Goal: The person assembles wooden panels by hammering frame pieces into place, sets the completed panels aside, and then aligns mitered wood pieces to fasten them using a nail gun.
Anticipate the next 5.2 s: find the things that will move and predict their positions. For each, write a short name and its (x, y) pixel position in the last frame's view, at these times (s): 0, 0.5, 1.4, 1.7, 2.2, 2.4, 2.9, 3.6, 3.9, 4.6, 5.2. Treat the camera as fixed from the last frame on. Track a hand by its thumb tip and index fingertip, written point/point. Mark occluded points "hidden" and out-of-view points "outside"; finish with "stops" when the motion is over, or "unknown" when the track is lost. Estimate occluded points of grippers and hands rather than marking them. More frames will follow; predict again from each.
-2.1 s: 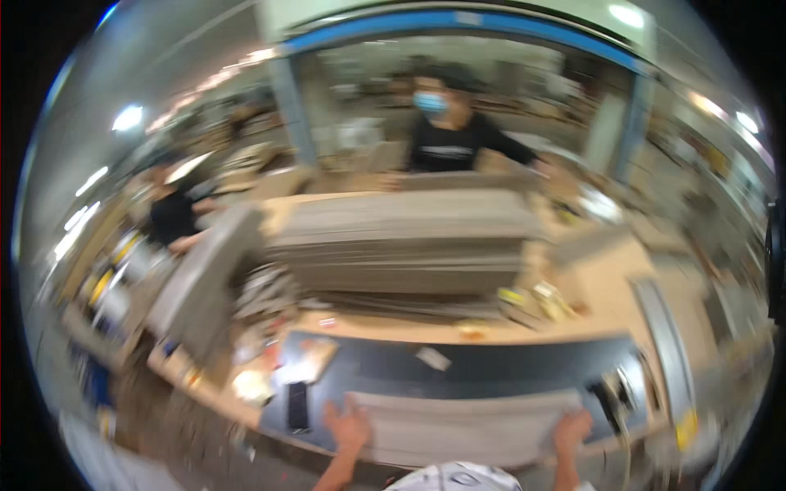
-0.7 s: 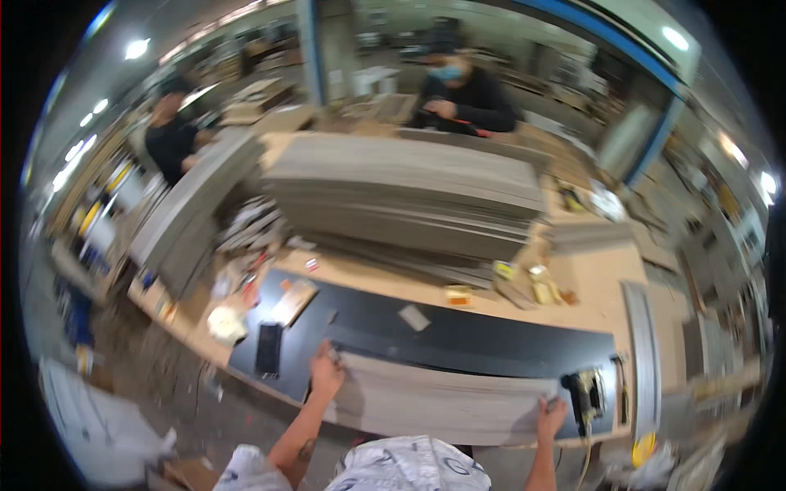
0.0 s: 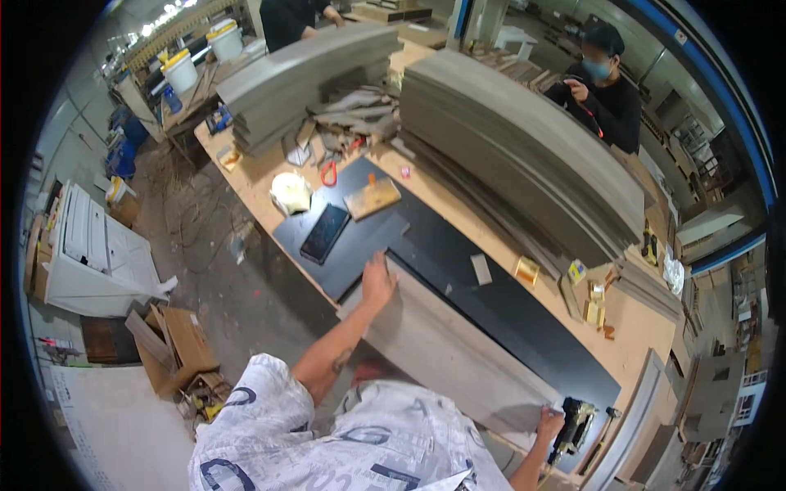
grey framed wooden door panel: (450, 356) (450, 358) (470, 364) (472, 366) (478, 369) (471, 376) (476, 380) (516, 391) (503, 389) (506, 365) (505, 363)
hammer with black and yellow handle: (598, 439) (598, 439) (598, 439) (598, 439) (598, 439) (598, 439) (598, 439) (600, 442) (599, 427) (588, 466) (579, 452)
left hand: (395, 277)/(381, 252) (373, 323)/(362, 319) (409, 359)/(406, 359) (451, 386)/(439, 378) (524, 407)/(543, 385) (522, 409)/(535, 394) (517, 399)/(528, 384) (535, 401)/(562, 397) (522, 396)/(556, 396) (506, 382)/(543, 395) (527, 386)/(563, 402)
right hand: (543, 408)/(553, 411) (535, 412)/(547, 417) (506, 434)/(520, 432) (505, 435)/(519, 431) (498, 448)/(524, 438) (489, 456)/(512, 444) (494, 451)/(503, 445) (590, 440)/(603, 438) (595, 426)/(599, 427) (592, 452)/(583, 457) (578, 438)/(573, 447)

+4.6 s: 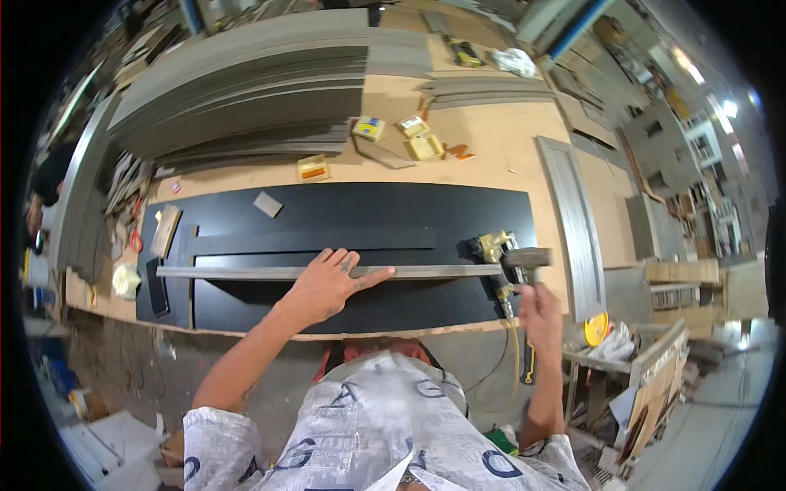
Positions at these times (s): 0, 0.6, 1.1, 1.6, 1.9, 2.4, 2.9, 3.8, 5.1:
grey framed wooden door panel: (322, 273) (320, 267) (313, 263) (325, 265) (326, 265) (316, 267) (341, 282) (313, 275) (621, 232)
hammer with black and yellow handle: (532, 307) (497, 302) (492, 308) (505, 310) (530, 285) (539, 273) stops
left hand: (342, 286)/(392, 270) (372, 273)/(424, 262) (388, 274)/(439, 260) (395, 275)/(445, 262) (430, 277)/(478, 263) (406, 275)/(433, 253) (319, 246)/(301, 220) (244, 303)/(220, 295) (573, 203)/(561, 200)
right hand: (524, 289)/(521, 298) (484, 287)/(490, 298) (481, 290)/(488, 299) (496, 293)/(501, 304) (528, 271)/(528, 281) (483, 277)/(489, 252) (473, 296)/(471, 294) (527, 309)/(524, 305) (593, 319)/(597, 330)

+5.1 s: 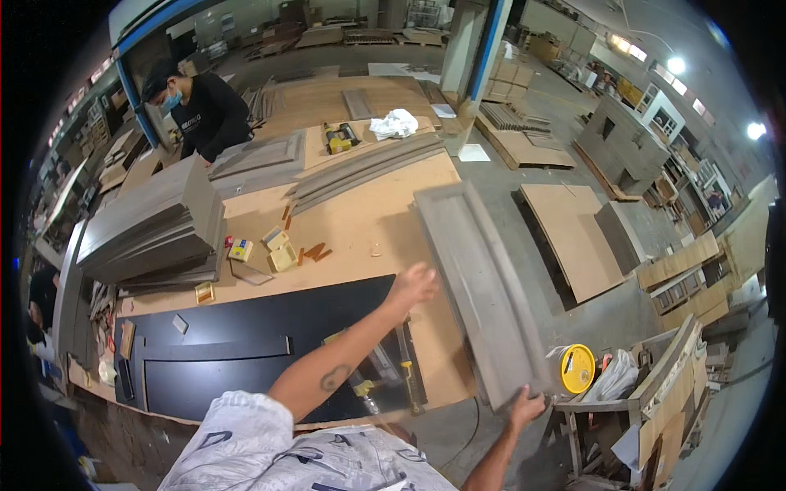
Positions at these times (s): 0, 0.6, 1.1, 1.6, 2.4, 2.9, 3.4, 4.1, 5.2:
grey framed wooden door panel: (481, 292) (314, 292) stops
large black jig board: (252, 358) (252, 358) (252, 358) (252, 358) (252, 358) (252, 358) (252, 358) (293, 373) (275, 380)
left hand: (432, 271)/(429, 269) (315, 369)/(319, 366) (259, 404)/(263, 400) (204, 435)/(211, 435) (162, 395)/(143, 387) (159, 401)/(151, 394) (118, 389)/(117, 391) (141, 407)/(158, 418) (185, 418)/(206, 423)
right hand: (529, 384)/(543, 393) (512, 362)/(513, 363) (456, 311)/(466, 304) (355, 348)/(372, 335) (349, 358)/(364, 351) (347, 358)/(365, 352) (264, 416)/(281, 409) (294, 412)/(312, 434) (339, 294)/(344, 278)

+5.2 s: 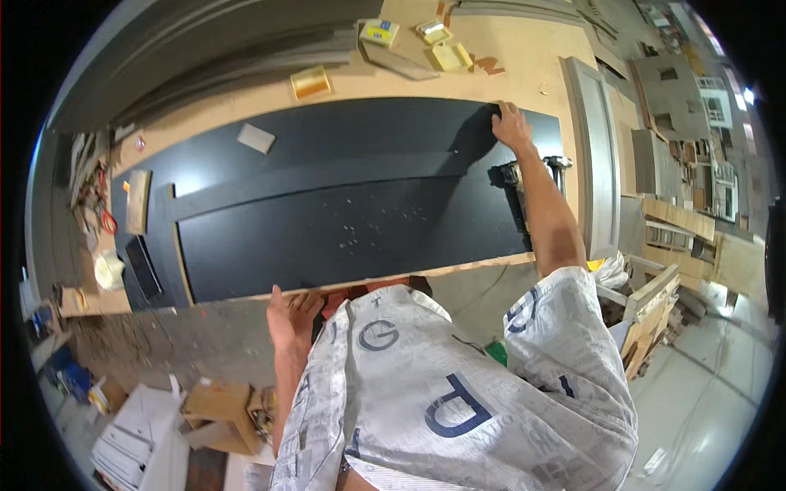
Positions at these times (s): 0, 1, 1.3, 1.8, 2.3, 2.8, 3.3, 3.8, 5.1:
large black jig board: (338, 203) (328, 201) (300, 191) (318, 190) stops
short mitered wood piece: hidden hidden hidden hidden hidden (66, 258) (371, 244) stops
long mitered wood strip: hidden hidden hidden hidden hidden hidden (544, 14) (550, 9) (662, 117)
left hand: (272, 286)/(293, 281) (306, 272)/(312, 276) (240, 282)/(247, 276) (135, 250)/(143, 241) (100, 250)/(96, 251) (90, 255)/(90, 251) (272, 228)/(257, 208) (309, 226)/(276, 217) (299, 214)/(272, 202)
right hand: (496, 119)/(503, 105) (501, 124)/(506, 109) (484, 122)/(488, 104) (338, 222)/(343, 195) (294, 246)/(294, 225) (321, 228)/(326, 215) (454, 124)/(453, 119) (465, 31)/(477, 22) (718, 222)/(704, 204)

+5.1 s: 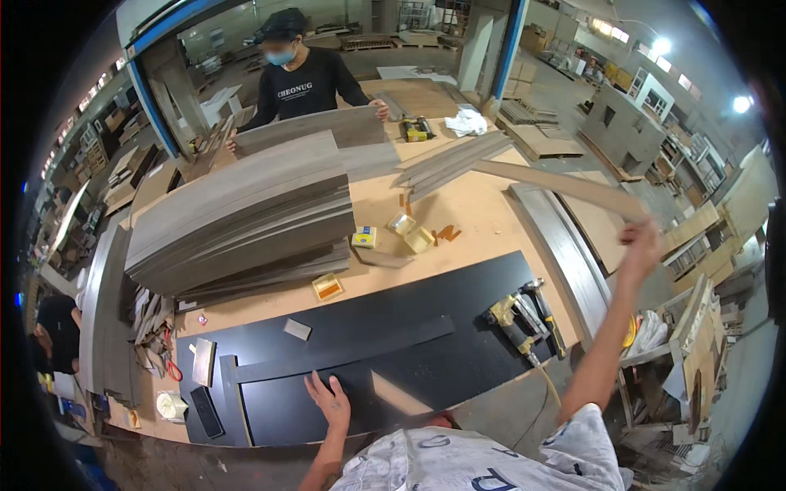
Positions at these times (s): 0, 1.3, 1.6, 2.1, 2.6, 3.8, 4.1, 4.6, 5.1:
long mitered wood strip: (567, 187) (527, 415) (495, 431) (511, 430) (511, 428) (504, 419) (505, 419) (505, 419) (511, 422)
left hand: (334, 379)/(313, 373) (420, 405)/(424, 389) (434, 386)/(428, 368) (425, 374)/(416, 361) (428, 371)/(426, 362) (432, 373)/(424, 365) stops
right hand: (652, 219)/(635, 218) (515, 427)/(541, 393) (479, 440)/(497, 409) (478, 437)/(494, 407) (475, 443)/(486, 411) (478, 441)/(484, 408) (479, 439)/(483, 407) (479, 439)/(482, 407) (493, 394)/(504, 371)

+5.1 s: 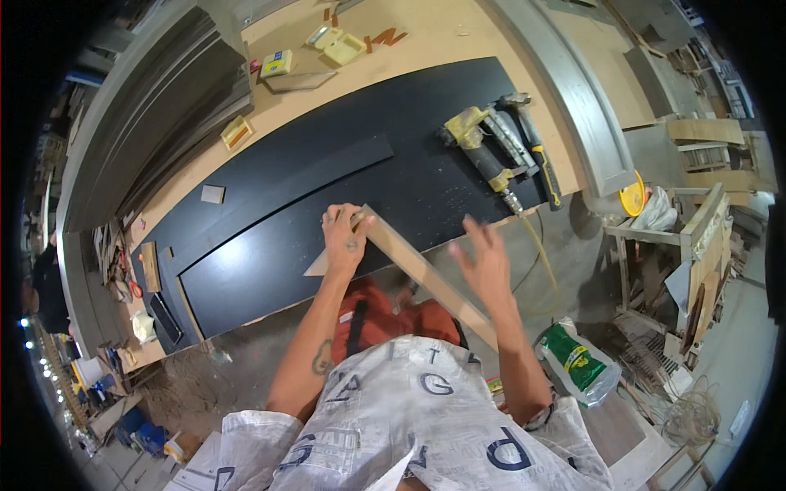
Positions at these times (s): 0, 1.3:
yellow and black nail gun: (489, 149) (430, 198)
right hand: (455, 249)/(470, 217) (429, 195)/(457, 178)

